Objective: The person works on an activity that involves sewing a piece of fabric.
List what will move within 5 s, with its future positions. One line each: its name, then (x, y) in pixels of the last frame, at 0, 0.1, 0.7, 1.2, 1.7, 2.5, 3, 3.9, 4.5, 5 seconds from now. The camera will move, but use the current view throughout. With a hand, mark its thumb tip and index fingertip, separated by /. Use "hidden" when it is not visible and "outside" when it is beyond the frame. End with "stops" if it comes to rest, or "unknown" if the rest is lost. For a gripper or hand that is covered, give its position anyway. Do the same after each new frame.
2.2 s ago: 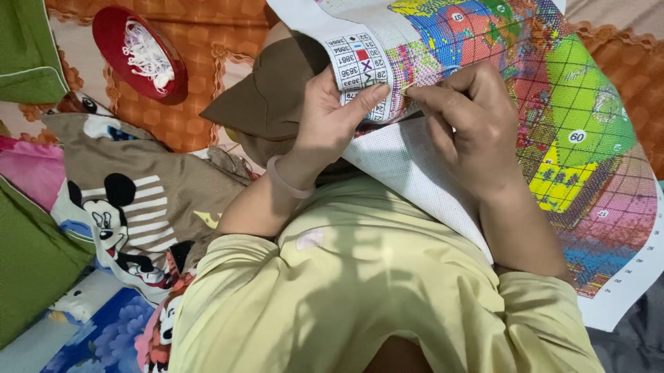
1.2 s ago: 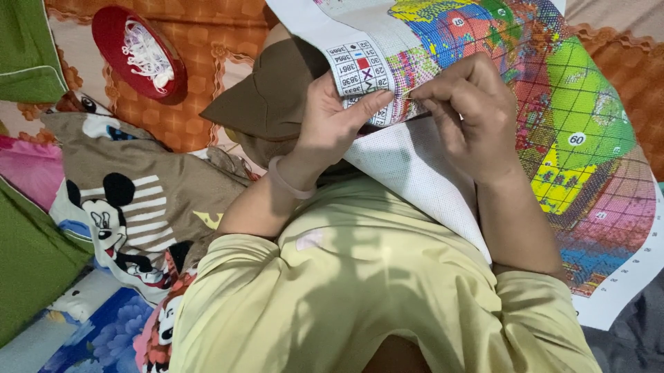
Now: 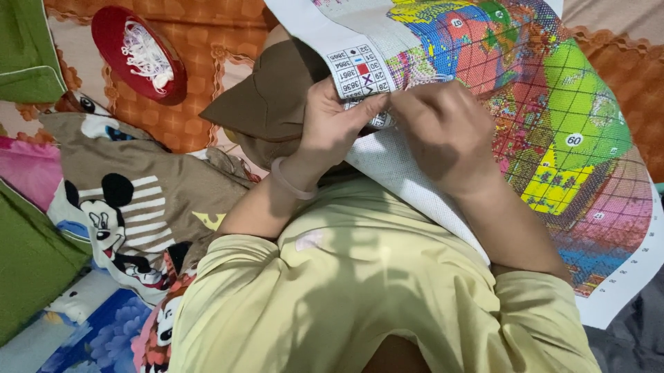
colorful printed cross-stitch fabric: (511, 130) (512, 130) (512, 116) (511, 114) (514, 126) (517, 125) (516, 126) (515, 126) (511, 125) (509, 125)
sewing needle with pale thread: hidden hidden (453, 121) (459, 175) (407, 96) (399, 98) (398, 98) (398, 102) stops
left hand: (386, 97)/(385, 81) (387, 95)/(384, 81) (386, 92)/(381, 84) (383, 91)/(378, 79) (377, 94)/(370, 78) (379, 97)/(372, 76) (381, 97)/(374, 79) stops
right hand: (400, 100)/(396, 91) (409, 91)/(393, 95) (499, 135)/(498, 129) (505, 171)/(515, 161) (416, 97)/(412, 91) (419, 106)/(408, 93) (415, 98)/(408, 93) (409, 100)/(407, 98) (402, 104)/(401, 97) (409, 100)/(405, 99)

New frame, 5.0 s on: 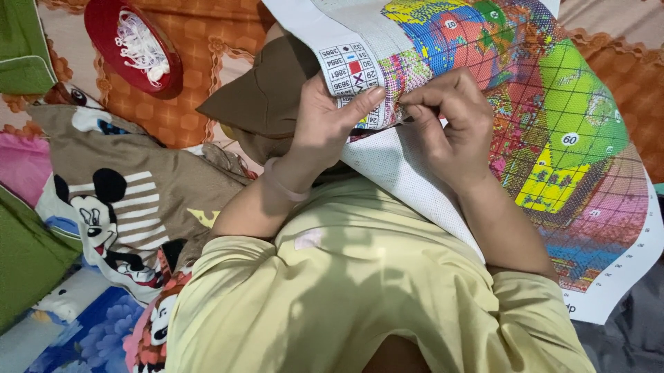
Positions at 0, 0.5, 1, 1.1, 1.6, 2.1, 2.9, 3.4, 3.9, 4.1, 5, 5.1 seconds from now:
sewing needle with pale thread: (397, 105) (397, 104) (398, 103) (399, 103) (419, 84) (444, 59) (546, 25) (395, 89) (396, 91) (394, 91) stops
left hand: (383, 93)/(378, 80) (385, 93)/(381, 78) (387, 95)/(382, 83) (388, 100)/(386, 87) (385, 107)/(376, 86) (384, 95)/(379, 74) (382, 97)/(376, 80) stops
right hand: (410, 101)/(406, 99) (409, 101)/(408, 98) (409, 98)/(410, 98) (408, 99)/(410, 98) (391, 87)/(395, 98) (459, 40)/(466, 38) (603, 4)/(596, 9) (421, 89)/(405, 88) (422, 83)/(407, 85) (419, 82)/(405, 86) (407, 89)/(403, 90) (408, 90)/(403, 92)

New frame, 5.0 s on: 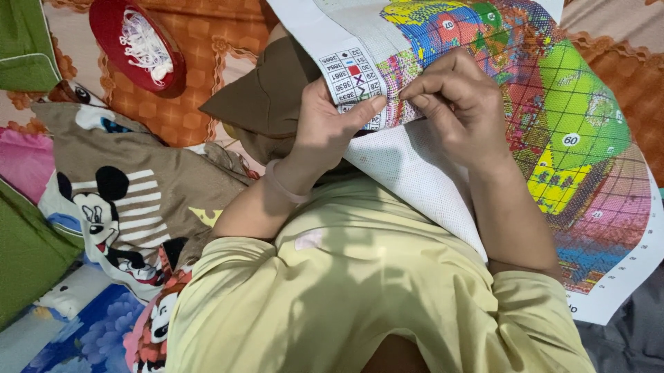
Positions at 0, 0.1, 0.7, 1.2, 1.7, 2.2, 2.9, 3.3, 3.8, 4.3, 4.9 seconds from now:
sewing needle with pale thread: (395, 96) (395, 96) (397, 99) (446, 97) (507, 94) (441, 100) (396, 99) stops
right hand: (410, 90)/(406, 91) (411, 91)/(407, 92) (407, 91)/(408, 89) (374, 106)/(386, 114) (560, 87)/(569, 83) (457, 82)/(455, 94) (428, 96)/(406, 91) (418, 97)/(403, 92) (405, 87)/(400, 91) stops

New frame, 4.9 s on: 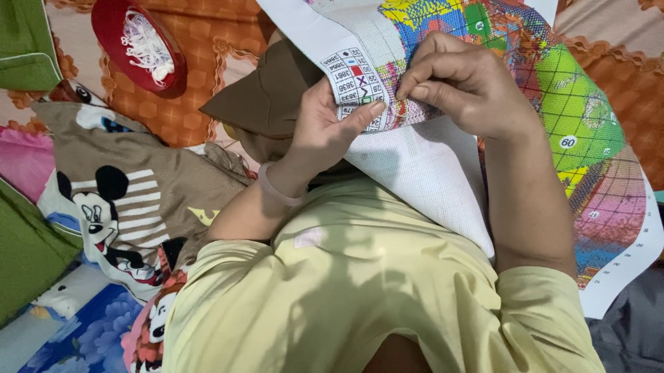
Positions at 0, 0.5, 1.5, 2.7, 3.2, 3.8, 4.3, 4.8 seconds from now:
sewing needle with pale thread: (397, 100) (399, 100) (398, 105) (525, 48) (402, 97) (399, 102) stops
right hand: (409, 89)/(399, 90) (410, 89)/(403, 88) (404, 93)/(399, 92) (561, 42)/(564, 44) (417, 102)/(410, 94) (416, 105)/(406, 96) stops

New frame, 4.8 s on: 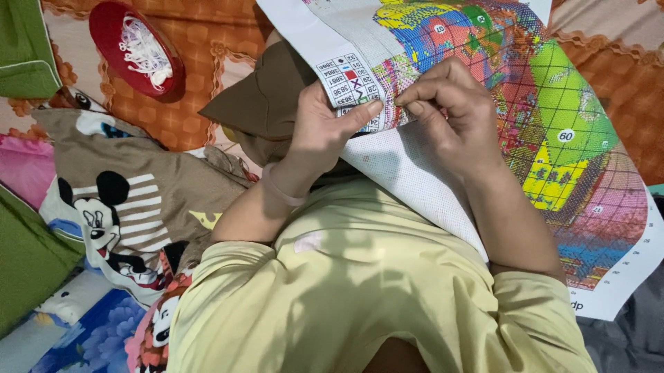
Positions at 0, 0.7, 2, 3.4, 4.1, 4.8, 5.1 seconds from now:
sewing needle with pale thread: (393, 103) (393, 104) hidden (389, 104) (387, 118) (386, 118) (380, 108)
right hand: (408, 99)/(402, 99) (406, 101)/(402, 97) (512, 145)/(502, 148) (407, 109)/(397, 96) (385, 119)/(389, 115) (388, 117)/(395, 111) (386, 105)/(385, 93)

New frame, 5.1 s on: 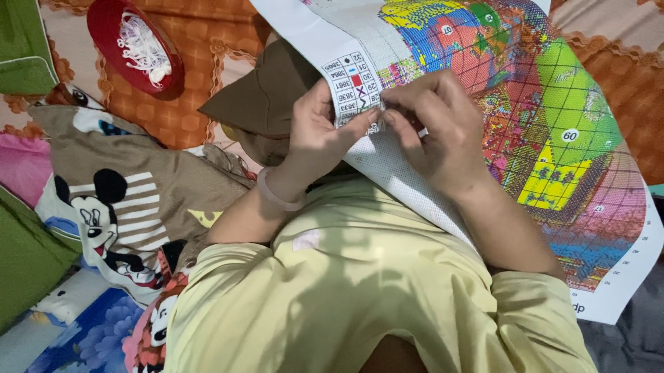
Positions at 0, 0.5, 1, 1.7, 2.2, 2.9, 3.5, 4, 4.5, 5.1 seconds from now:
sewing needle with pale thread: (381, 108) (426, 57) (512, 33) (390, 100) (389, 103) (394, 105) (393, 104) (390, 105) hidden hidden
right hand: (387, 105)/(386, 92) (440, 37)/(444, 41) (555, 4)/(547, 12) (416, 99)/(396, 99) (413, 107)/(397, 99) (412, 94)/(400, 97) (408, 95)/(401, 97) (401, 98)/(400, 97) (395, 99)/(373, 103) (495, 156)/(487, 157)

